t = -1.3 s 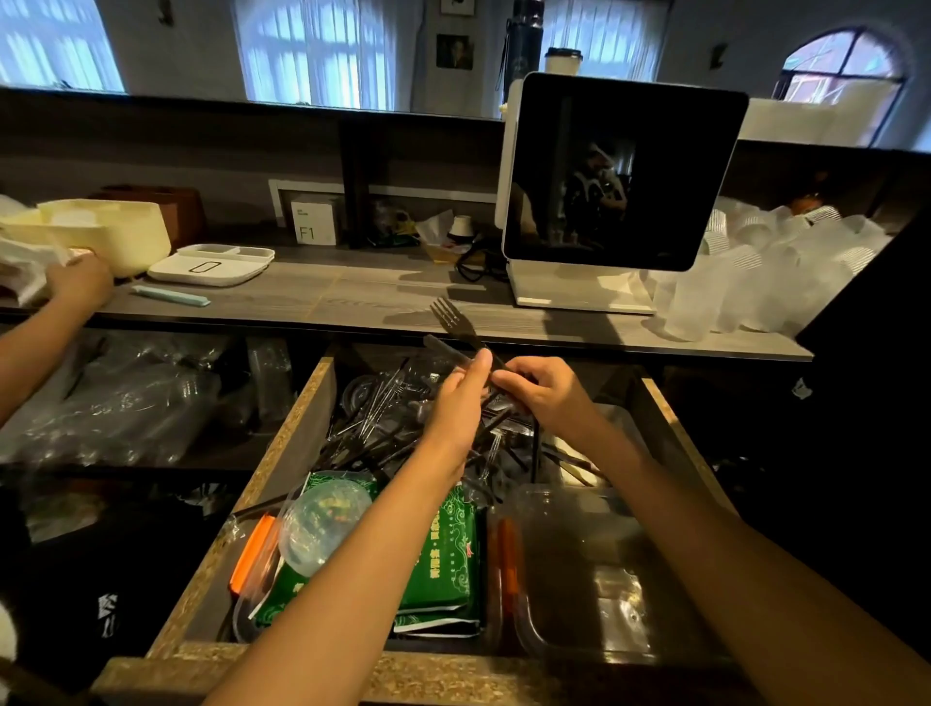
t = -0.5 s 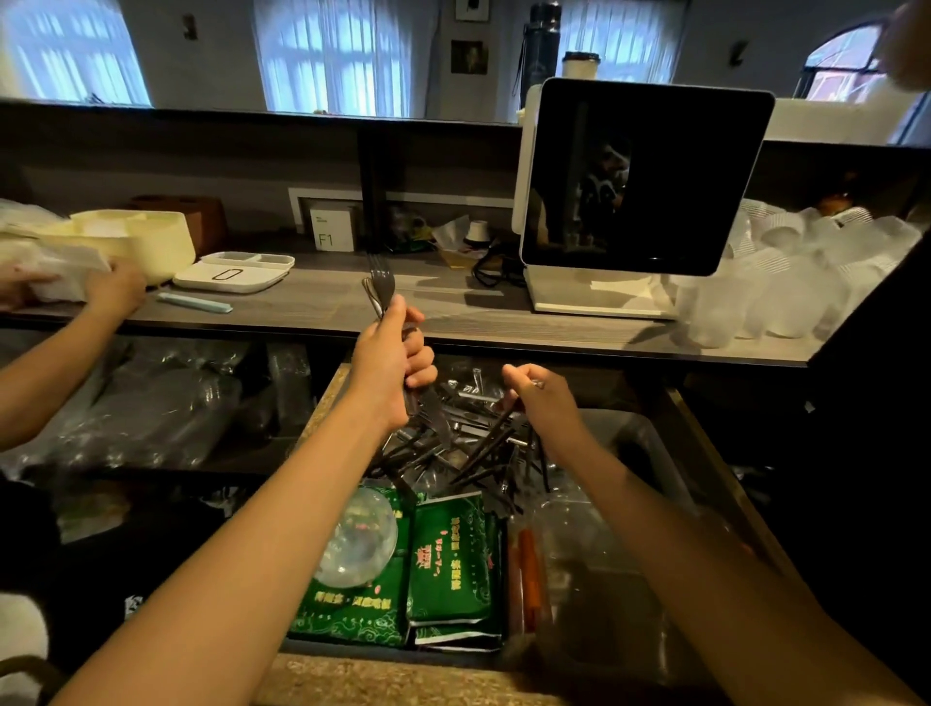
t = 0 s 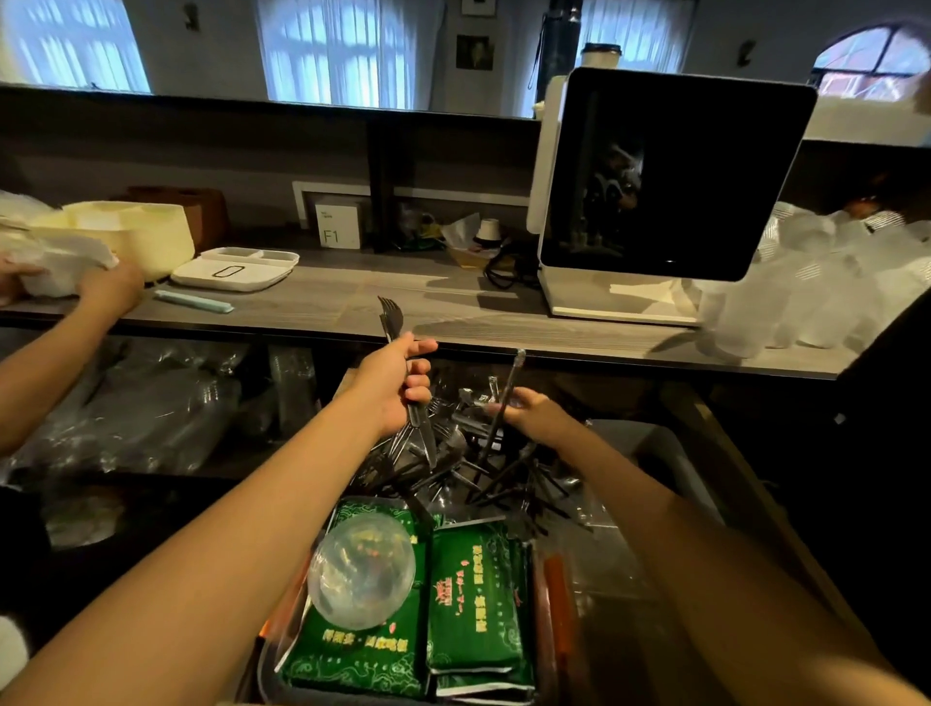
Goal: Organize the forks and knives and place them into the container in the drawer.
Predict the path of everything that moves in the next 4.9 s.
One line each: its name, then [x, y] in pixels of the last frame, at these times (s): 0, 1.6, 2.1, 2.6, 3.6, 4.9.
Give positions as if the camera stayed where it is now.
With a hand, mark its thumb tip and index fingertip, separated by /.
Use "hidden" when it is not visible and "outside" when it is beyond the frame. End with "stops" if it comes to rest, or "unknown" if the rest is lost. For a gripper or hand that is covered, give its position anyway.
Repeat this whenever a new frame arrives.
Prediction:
bundle of black plastic forks and knives: [412, 381] [473, 340] [550, 382] [634, 428] [636, 365] [685, 460]
left hand: [411, 337]/[436, 350] [475, 311]/[501, 311] unknown
right hand: [483, 409]/[496, 402] [493, 299]/[497, 330] unknown

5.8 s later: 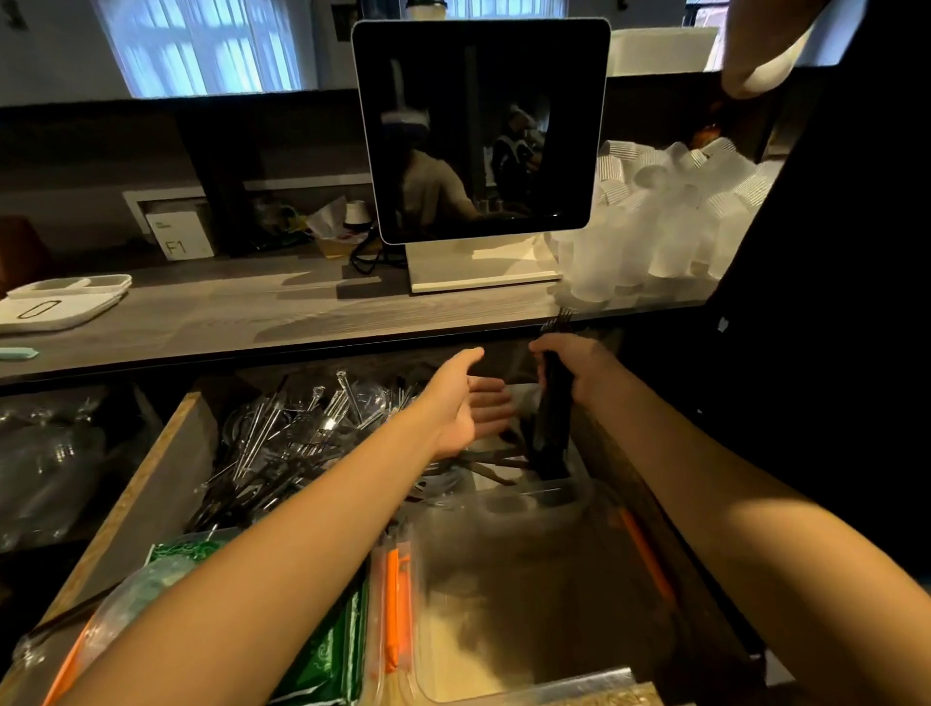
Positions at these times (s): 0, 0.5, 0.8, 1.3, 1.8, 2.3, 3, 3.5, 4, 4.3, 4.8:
bundle of black plastic forks and knives: [553, 400] [534, 429] [516, 450] [516, 450] [516, 450] hidden hidden hidden hidden hidden hidden
small bunch of black plastic cutlery: [492, 463] [492, 463] [490, 459] [487, 454] [517, 362] [526, 372] [534, 360] [504, 444] hidden hidden hidden
left hand: [487, 355]/[508, 390] [448, 367]/[477, 389] [407, 352]/[435, 362] [398, 382]/[426, 409] [427, 349]/[458, 363] [472, 372]/[511, 381] [458, 372]/[503, 386] [391, 358]/[411, 367] [304, 389]/[314, 396] [287, 456]/[296, 426] [283, 460]/[290, 422]
right hand: [527, 353]/[530, 356] [503, 402]/[521, 390] [484, 384]/[492, 382] [455, 464]/[464, 440] [515, 320]/[501, 329] [515, 322]/[504, 320] [510, 337]/[501, 357] [499, 415]/[511, 422] [330, 413]/[343, 402] [336, 470]/[342, 446] [351, 430]/[348, 434]

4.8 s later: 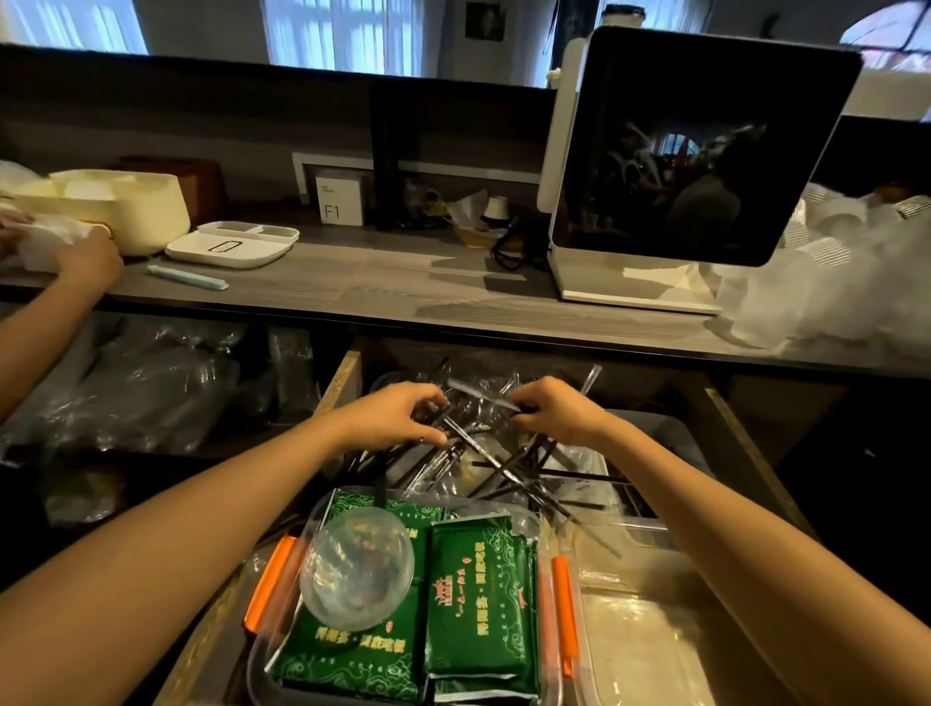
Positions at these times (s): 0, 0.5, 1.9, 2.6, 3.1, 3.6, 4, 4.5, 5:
bundle of black plastic forks: [521, 410] [557, 342] [524, 385] [526, 362] [614, 339] [711, 404] [723, 428] hidden hidden
single wrapped black straw: hidden [409, 348] [423, 364] [412, 354] [500, 328] [618, 420] [621, 434] [683, 449] [736, 599]
left hand: [448, 438]/[449, 402] [401, 354]/[404, 327] [415, 366]/[427, 365] [416, 362]/[434, 378] [506, 331]/[526, 350] [625, 427]/[654, 434] [627, 446]/[648, 439] [669, 456]/[694, 466] [609, 497]/[637, 516]
right hand: [511, 423]/[510, 427] [540, 345]/[533, 349] [506, 418]/[511, 421] [505, 382]/[504, 378] [576, 307]/[592, 323] [685, 347]/[699, 388] [685, 403]/[696, 430] [696, 400]/[654, 416] [668, 559]/[658, 581]

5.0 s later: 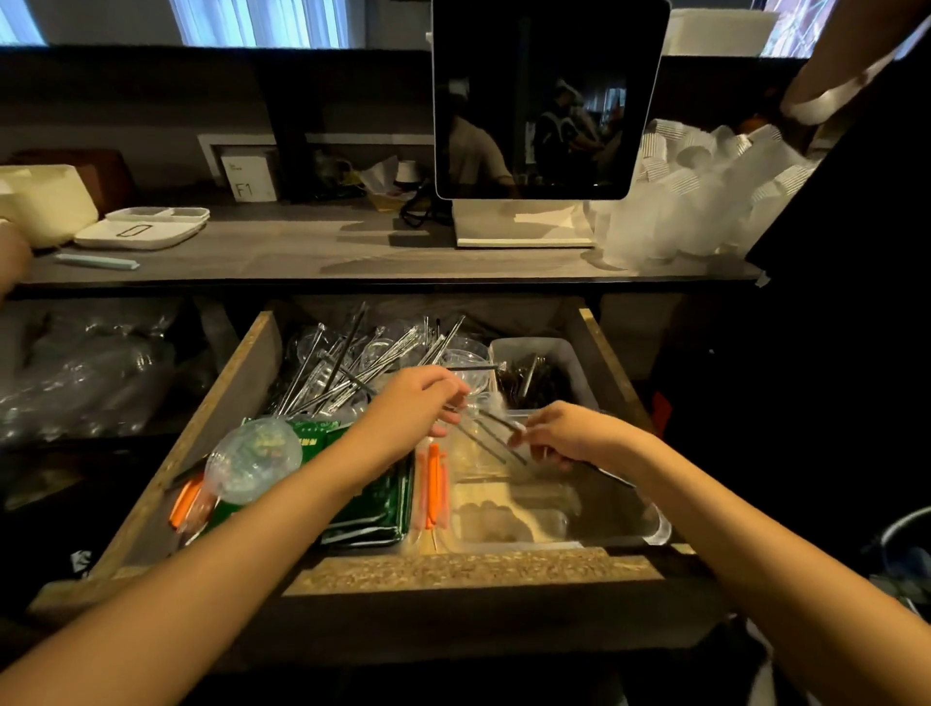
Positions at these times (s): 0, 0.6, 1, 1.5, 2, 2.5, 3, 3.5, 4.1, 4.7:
single wrapped black straw: [556, 445] [509, 515] stops
bunch of wrapped black straws: hidden hidden [414, 384] [422, 341] [406, 260] [398, 284] [406, 334] [413, 358] [368, 318] [335, 313]
black plastic knife: hidden hidden hidden hidden hidden hidden [474, 280] [485, 324] [555, 326] hidden
left hand: [451, 382]/[473, 393] [360, 320]/[373, 309] [357, 343]/[325, 312] [346, 309]/[363, 326] [324, 210]/[352, 234] [410, 251]/[429, 309] [447, 319]/[450, 342] [443, 357]/[448, 371] [386, 314]/[394, 313] [368, 296]/[364, 334]
right hand: [519, 432]/[511, 449] [427, 375]/[431, 361] [405, 407]/[414, 400] [435, 309]/[431, 334] [461, 157]/[439, 170] [467, 206]/[455, 196] [466, 243]/[458, 238] [527, 286]/[508, 286] [553, 298]/[544, 304] [481, 287]/[433, 298]

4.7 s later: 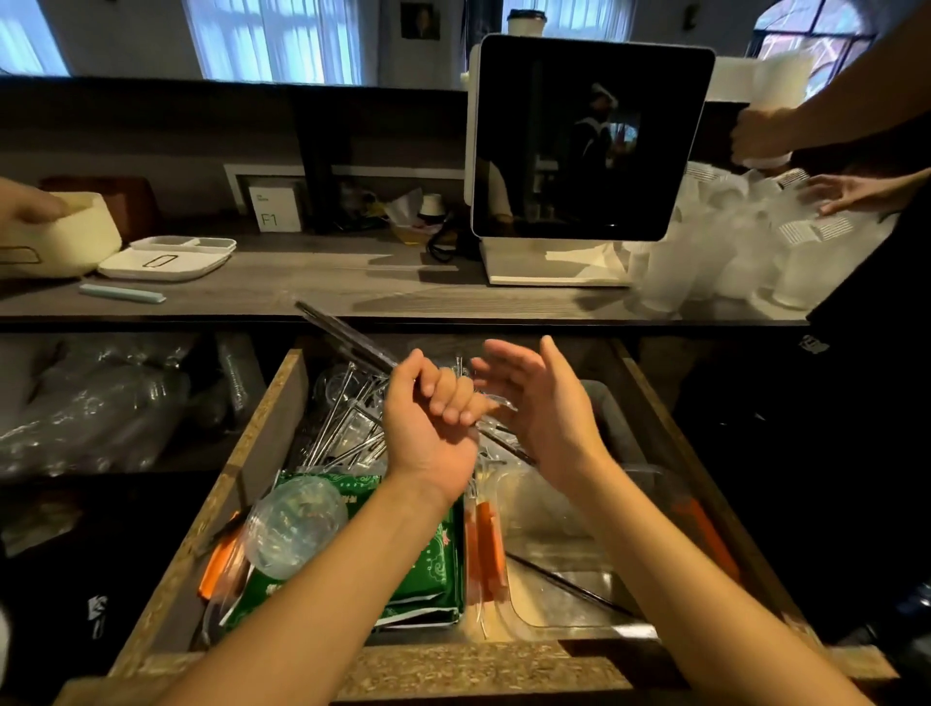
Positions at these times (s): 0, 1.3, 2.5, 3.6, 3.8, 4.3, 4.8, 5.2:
bunch of wrapped black straws: [415, 381] [595, 542] [577, 592] stops
bundle of wrapped black straws: hidden hidden [363, 324] [416, 306] [397, 330] [357, 373] [329, 401] [301, 389]
left hand: [430, 351]/[428, 394] [469, 449]/[489, 462] [355, 346]/[366, 362] [319, 359]/[343, 368] [351, 368]/[376, 376] [361, 374]/[357, 401] [353, 378]/[347, 404] [326, 371]/[315, 398]
right hand: [545, 342]/[490, 350] [547, 536]/[553, 548] [371, 297]/[363, 311] [415, 257]/[394, 266] [403, 274]/[392, 276] [378, 306]/[400, 296] [354, 310]/[345, 318] [357, 307]/[335, 317]

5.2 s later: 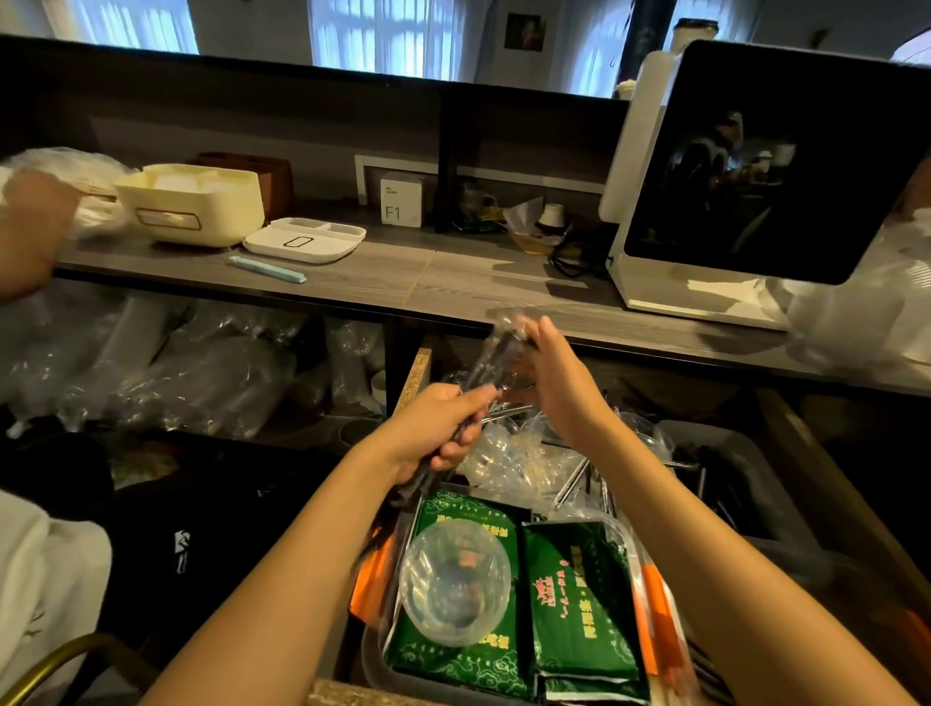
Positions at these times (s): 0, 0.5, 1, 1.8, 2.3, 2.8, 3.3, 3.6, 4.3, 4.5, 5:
bundle of wrapped black straws: [465, 400] [369, 371] [371, 393] [513, 381] [633, 418] [563, 385] [503, 367] [495, 364] [500, 376] [493, 373] [429, 346]
black plastic fork: hidden hidden [462, 409] [677, 406] [781, 482] hidden hidden hidden hidden hidden hidden
small bunch of wrapped black straws: hidden [595, 451] [595, 451] [595, 451] [595, 451] [595, 451] [591, 454] [609, 442] [568, 434] [558, 429] [520, 390]
left hand: [493, 385]/[480, 413] [383, 346]/[395, 361] [390, 372]/[400, 391] [538, 356]/[545, 381] [656, 400]/[665, 413] [590, 371]/[603, 382] [530, 351]/[543, 361] [521, 350]/[535, 359] [551, 361]/[552, 382] [551, 367]/[538, 389] [488, 344]/[480, 342]
right hand: [535, 321]/[502, 327] [411, 461]/[429, 469] [477, 402]/[465, 416] [655, 410]/[631, 420] [745, 454]/[730, 465] [635, 450]/[631, 432] [585, 460]/[575, 438] [613, 387]/[608, 386] [549, 402]/[538, 427] [542, 398]/[514, 422] [543, 409]/[517, 428]

